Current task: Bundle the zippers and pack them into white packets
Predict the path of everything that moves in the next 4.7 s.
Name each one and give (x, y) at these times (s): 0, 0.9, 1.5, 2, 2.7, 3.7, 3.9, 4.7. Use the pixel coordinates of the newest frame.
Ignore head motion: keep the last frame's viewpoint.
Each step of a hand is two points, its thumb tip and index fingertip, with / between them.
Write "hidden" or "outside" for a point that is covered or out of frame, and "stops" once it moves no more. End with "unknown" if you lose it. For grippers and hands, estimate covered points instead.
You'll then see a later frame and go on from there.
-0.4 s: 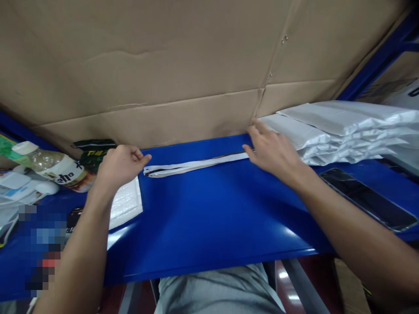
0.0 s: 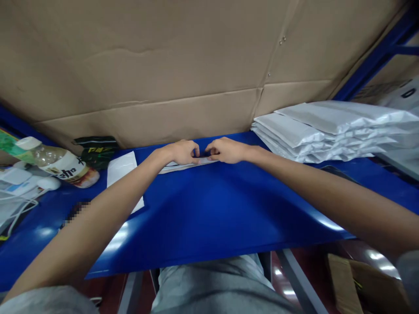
left hand: (201, 163)/(200, 159) (196, 172)/(192, 166) (193, 171)/(196, 167) (169, 169)/(170, 165) (167, 173)/(165, 172) (208, 167)/(206, 161) (205, 167)/(204, 164) (203, 164)/(199, 171)
right hand: (212, 159)/(209, 160) (213, 165)/(210, 166) (208, 164)/(208, 164) (220, 163)/(212, 157) (225, 164)/(218, 154) (211, 164)/(210, 163) (211, 163)/(213, 162) (210, 160)/(213, 165)

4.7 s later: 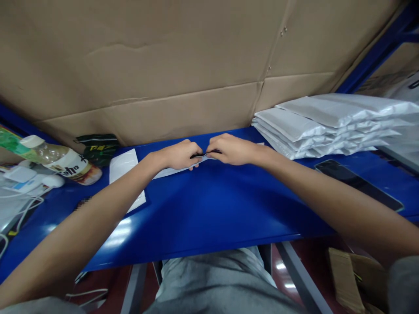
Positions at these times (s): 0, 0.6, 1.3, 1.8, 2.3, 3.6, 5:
bundle of white and dark zippers: (204, 157) (210, 143) (213, 151) (185, 162) (197, 161) (218, 169) hidden
white padded packet: (124, 171) (124, 171) (124, 171) (124, 171) (126, 177) (161, 180) (163, 178)
left hand: (202, 160)/(198, 167) (196, 134)/(212, 129) (191, 130)/(209, 123) (163, 157)/(166, 148) (130, 200)/(133, 197) (195, 189)/(191, 154) (198, 174)/(195, 159)
right hand: (210, 156)/(213, 161) (200, 153)/(194, 140) (197, 140)/(202, 153) (198, 177)/(211, 181) (210, 174)/(222, 178) (228, 176)/(241, 176) (202, 173)/(199, 170)

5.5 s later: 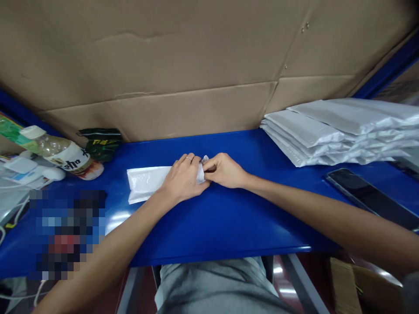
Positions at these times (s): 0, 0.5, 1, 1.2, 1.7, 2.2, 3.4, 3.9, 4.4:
white padded packet: (166, 180) (163, 179) (165, 178) (183, 174) (186, 174) (180, 175) (315, 113) stops
left hand: (206, 179)/(201, 166) (188, 178)/(185, 156) (178, 185)/(175, 165) (202, 187)/(204, 165) (209, 184)/(212, 165) (212, 167)/(218, 167) (201, 171)/(202, 160) (203, 174)/(202, 157) (205, 178)/(202, 157)
right hand: (206, 174)/(211, 181) (212, 177)/(202, 179) (197, 169)/(203, 173) (211, 165)/(215, 166) (219, 163)/(212, 161) (226, 164)/(210, 161) unknown

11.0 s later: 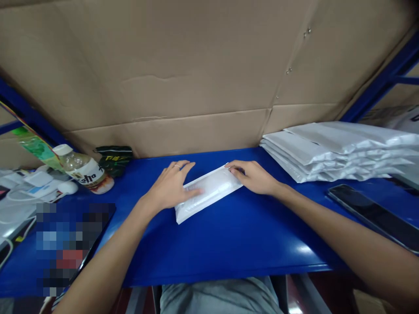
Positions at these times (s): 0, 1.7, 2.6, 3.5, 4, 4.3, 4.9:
bundle of white and dark zippers: hidden hidden (227, 171) (225, 171) (225, 171) (228, 169) (214, 184)
white padded packet: (208, 190) (203, 184) (174, 168) (158, 180) (140, 184) stops
left hand: (201, 191)/(195, 165) (203, 195)/(202, 178) (190, 177)/(190, 159) (175, 187)/(173, 180) (168, 174)/(163, 167) (159, 178)/(160, 165) (214, 187)/(213, 182)
right hand: (232, 171)/(224, 168) (225, 186)/(234, 190) (234, 185)/(228, 158) (234, 177)/(232, 170) (234, 178)/(232, 170) (234, 176)/(234, 169) (222, 180)/(216, 176)

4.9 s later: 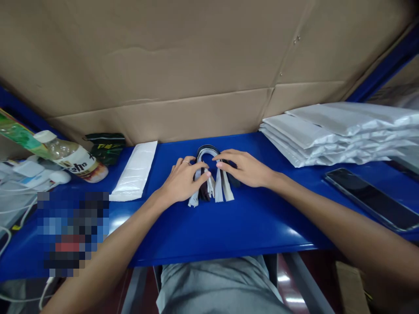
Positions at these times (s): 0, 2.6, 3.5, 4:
bundle of white and dark zippers: (210, 171) (205, 138) stops
left hand: (209, 174)/(209, 169) (199, 167)/(189, 145) (179, 150)/(178, 152) (200, 170)/(196, 156)

